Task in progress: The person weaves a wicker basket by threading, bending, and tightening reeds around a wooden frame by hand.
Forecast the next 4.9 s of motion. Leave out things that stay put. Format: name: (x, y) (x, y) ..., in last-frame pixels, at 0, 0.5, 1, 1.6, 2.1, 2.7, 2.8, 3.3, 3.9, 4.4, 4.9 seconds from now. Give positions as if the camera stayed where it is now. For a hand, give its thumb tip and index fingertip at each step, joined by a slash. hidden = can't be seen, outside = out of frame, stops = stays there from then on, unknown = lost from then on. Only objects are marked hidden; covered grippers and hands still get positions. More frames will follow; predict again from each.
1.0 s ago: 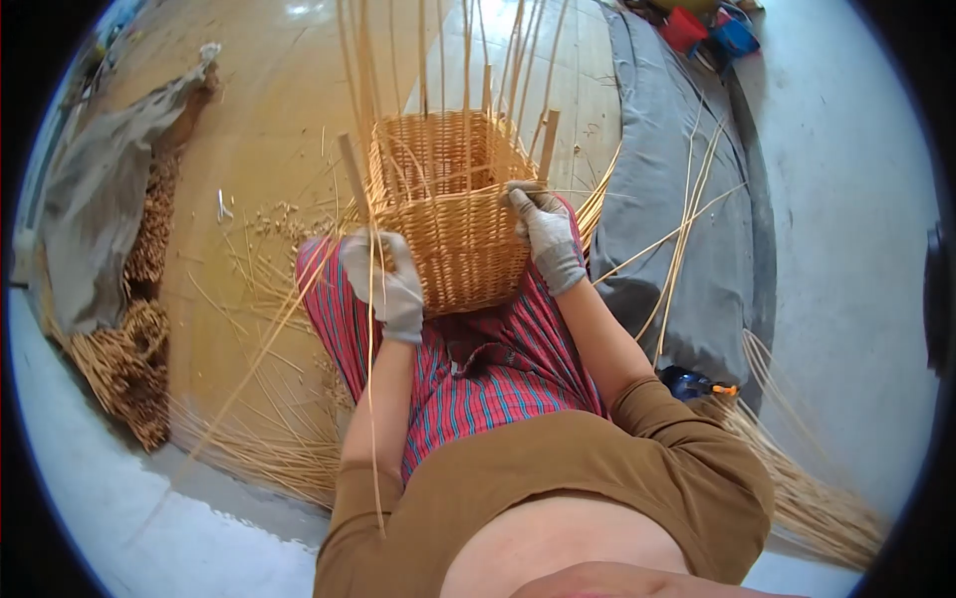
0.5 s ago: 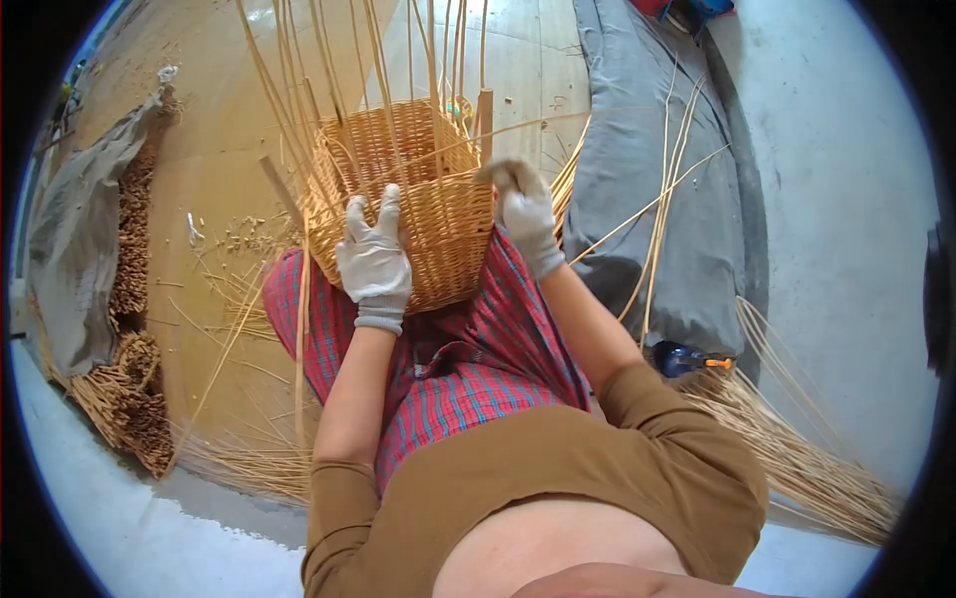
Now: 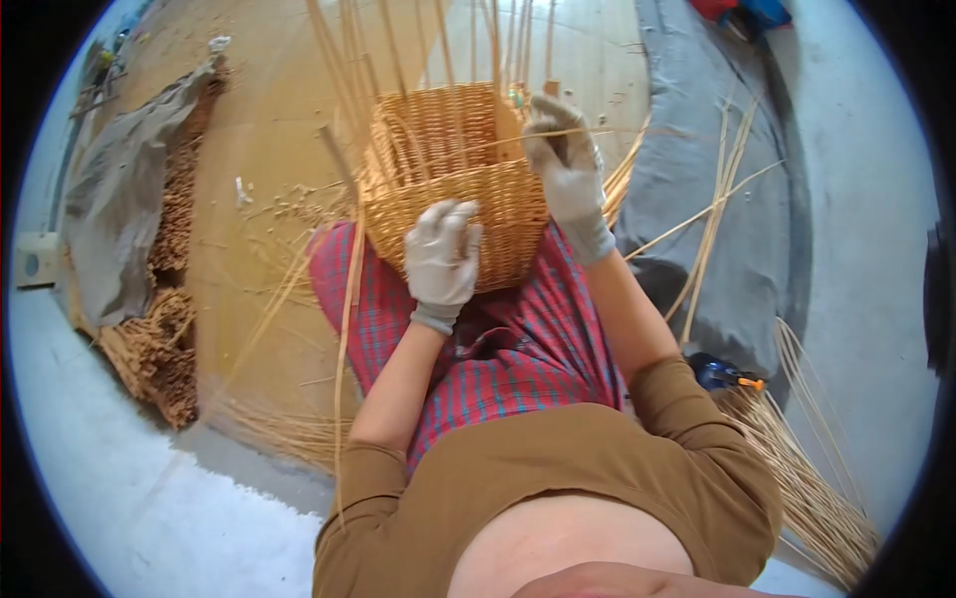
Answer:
thin weaving reed: (545, 135) (508, 202) hidden hidden hidden hidden hidden hidden hidden hidden hidden
thin weaving reed: hidden hidden hidden hidden (401, 353) (453, 339) (462, 334) (510, 175) (498, 174) hidden hidden
long weaving reed: (344, 344) (344, 344) (344, 344) (344, 344) (332, 403) (377, 355) (395, 356) (412, 358) (404, 367) (385, 367) (410, 345)
left hand: (470, 227)/(454, 195) (389, 230)/(362, 206) (425, 228)/(411, 177) (466, 207)/(490, 160) (363, 226)/(357, 222) (383, 216)/(351, 178) (379, 215)/(352, 177) (378, 210)/(374, 182) (378, 199)/(352, 196) (450, 207)/(448, 163) (383, 207)/(359, 179)
right hand: (530, 131)/(551, 96) (457, 197)/(442, 197) (424, 114)/(421, 63) (581, 191)/(577, 169) (372, 292)/(346, 276) (385, 271)/(369, 253) (389, 282)/(372, 270) (448, 187)/(437, 181) (520, 176)/(517, 167) (508, 137)/(491, 96) (377, 268)/(358, 258)

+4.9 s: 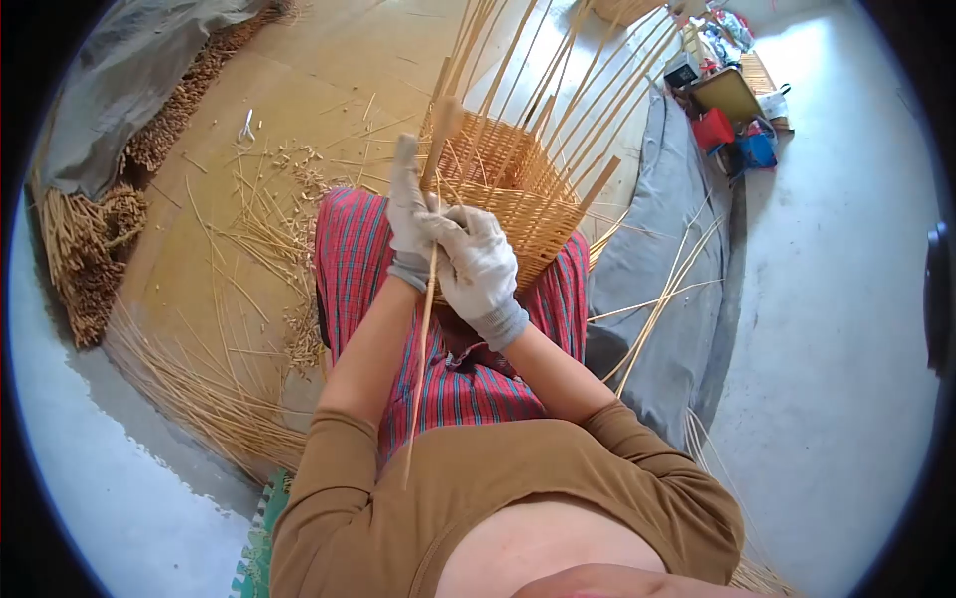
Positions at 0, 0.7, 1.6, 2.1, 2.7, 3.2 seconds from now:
long weaving reed: (424, 329) (456, 95) (534, 217) hidden hidden hidden
left hand: (439, 195)/(422, 162) (424, 158)/(419, 157) (436, 197)/(434, 173) (409, 206)/(402, 191) (424, 187)/(415, 167) (400, 160)/(412, 159)
right hand: (451, 240)/(441, 222) (456, 80)/(458, 72) (556, 231)/(547, 219) (487, 297)/(478, 260) (428, 189)/(444, 177) (451, 171)/(452, 167)

